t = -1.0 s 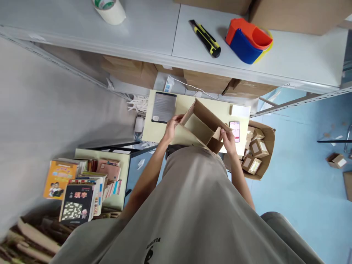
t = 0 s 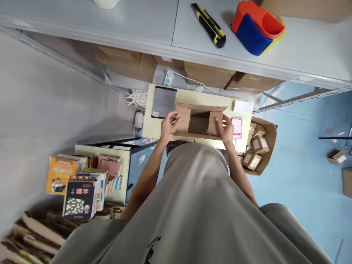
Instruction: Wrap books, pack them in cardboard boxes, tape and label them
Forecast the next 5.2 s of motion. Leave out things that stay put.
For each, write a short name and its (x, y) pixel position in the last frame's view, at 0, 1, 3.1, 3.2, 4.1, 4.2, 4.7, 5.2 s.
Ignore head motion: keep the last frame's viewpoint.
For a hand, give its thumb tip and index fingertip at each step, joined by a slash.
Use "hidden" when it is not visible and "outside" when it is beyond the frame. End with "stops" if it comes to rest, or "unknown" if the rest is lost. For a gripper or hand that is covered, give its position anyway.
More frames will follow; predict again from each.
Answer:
brown cardboard box with white labels: (199, 121) (200, 120) (209, 119) stops
orange and blue tape dispenser: (257, 29) (257, 29) (248, 48) (231, 80) (178, 123) (176, 123) (175, 129) (187, 119)
left hand: (182, 118)/(177, 114) (183, 122)/(180, 111) (219, 93)/(216, 85) (212, 108)/(208, 104) (152, 108)/(163, 110) (154, 110)/(160, 113) (161, 115)/(164, 121) (160, 112)/(162, 120)
right hand: (216, 118)/(219, 114) (218, 125)/(223, 112) (233, 64)/(242, 60) (220, 93)/(223, 88) (172, 134)/(186, 124) (171, 134)/(184, 122) (165, 132)/(188, 135) (174, 127)/(203, 130)

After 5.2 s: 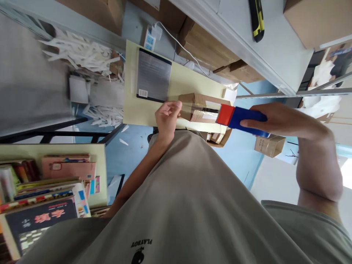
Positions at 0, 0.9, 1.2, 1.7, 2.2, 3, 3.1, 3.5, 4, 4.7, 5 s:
brown cardboard box with white labels: (202, 109) (193, 107) (192, 107) (201, 104) (201, 111) (200, 110) (199, 110) (199, 111) (199, 112) (215, 110) (215, 110)
orange and blue tape dispenser: (240, 119) (214, 111) (211, 113) (216, 118) (221, 114) (222, 114) (223, 114) (256, 114) (235, 115) (250, 104) (298, 75)
left hand: (185, 102)/(182, 109) (186, 105)/(187, 109) (188, 107)/(182, 105) (199, 116)/(197, 110) (194, 118)/(194, 108) (190, 108)/(187, 111) (188, 108)/(186, 110) (181, 108)/(179, 108) (182, 109)/(182, 110) (203, 96)/(201, 85) (284, 86)/(291, 73)
right hand: (235, 127)/(250, 128) (210, 113)/(225, 115) (207, 115)/(222, 118) (212, 120)/(224, 119) (215, 116)/(225, 116) (216, 116)/(216, 111) (217, 115)/(216, 112) (247, 116)/(252, 119) (229, 117)/(232, 116) (245, 107)/(245, 108) (273, 80)/(269, 78)

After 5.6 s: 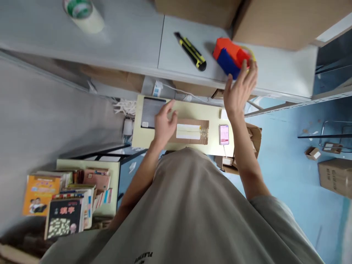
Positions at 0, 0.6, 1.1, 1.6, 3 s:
brown cardboard box with white labels: (189, 131) (188, 131) (190, 126) (188, 124) (191, 117)
left hand: (178, 110)/(175, 101) (167, 132)/(169, 132) (168, 130)/(166, 124) (168, 137)/(169, 134) (171, 117)/(168, 125)
right hand: (231, 75)/(240, 62) (205, 130)/(205, 129) (209, 133)/(209, 128) (204, 138)/(204, 138) (217, 121)/(212, 129)

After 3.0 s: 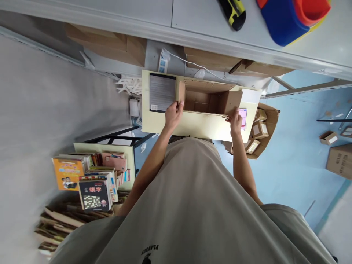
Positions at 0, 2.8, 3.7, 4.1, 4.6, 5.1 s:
brown cardboard box with white labels: (208, 99) (220, 98) (212, 103) (209, 102) stops
dark book in translucent wrap: (162, 93) (174, 93) (210, 101) (208, 103) (208, 104) (204, 103)
left hand: (185, 99)/(181, 109) (148, 88)/(159, 93) (204, 91)/(205, 87) (204, 102)/(207, 100) (203, 103)/(209, 104) (201, 106)/(209, 103)
right hand: (239, 105)/(230, 114) (189, 110)/(192, 110) (220, 117)/(216, 115) (219, 117)/(217, 115) stops

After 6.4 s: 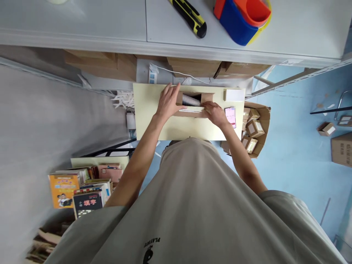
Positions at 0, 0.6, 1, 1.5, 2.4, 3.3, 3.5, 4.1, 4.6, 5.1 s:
brown cardboard box with white labels: (193, 106) (191, 105) (191, 103) (191, 103) (191, 108) (183, 107) stops
orange and blue tape dispenser: (243, 20) (243, 20) (243, 20) (243, 20) (243, 20) (239, 9) (222, 69) (186, 114) (174, 125) (181, 115)
left hand: (187, 107)/(181, 86) (180, 107)/(184, 103) (181, 103)/(184, 99) (181, 104)/(184, 100) (180, 108)/(184, 107) (222, 54)/(222, 54) (211, 98)/(206, 91) (167, 109)/(171, 105) (162, 116)/(164, 118) (158, 107)/(160, 113)
right hand: (204, 111)/(201, 108) (209, 105)/(206, 106) (208, 101)/(208, 104) (209, 102)/(208, 105) (210, 108)/(209, 110) (229, 26)/(238, 24) (218, 84)/(217, 82) (183, 126)/(193, 118) (170, 135)/(185, 129) (169, 121)/(192, 122)

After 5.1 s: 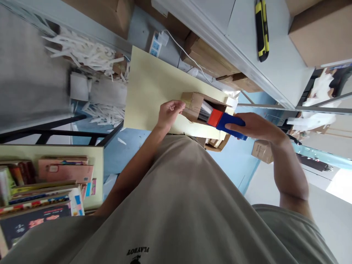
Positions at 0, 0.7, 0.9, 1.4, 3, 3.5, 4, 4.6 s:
brown cardboard box with white labels: (201, 108) (195, 106) (195, 105) (201, 104) hidden hidden (193, 105) (203, 108)
orange and blue tape dispenser: (227, 122) (210, 113) (210, 112) (207, 111) (211, 112) (207, 113) (210, 110) (209, 110)
left hand: (188, 103)/(184, 108) (187, 101)/(186, 105) (187, 101)/(185, 101) (200, 129)/(196, 89) unknown
right hand: (221, 128)/(233, 131) (205, 114)/(217, 117) (204, 113)/(217, 117) (201, 112)/(213, 112) (204, 114)/(215, 111) (201, 116)/(211, 112) (201, 112)/(213, 108) (205, 113)/(214, 109)

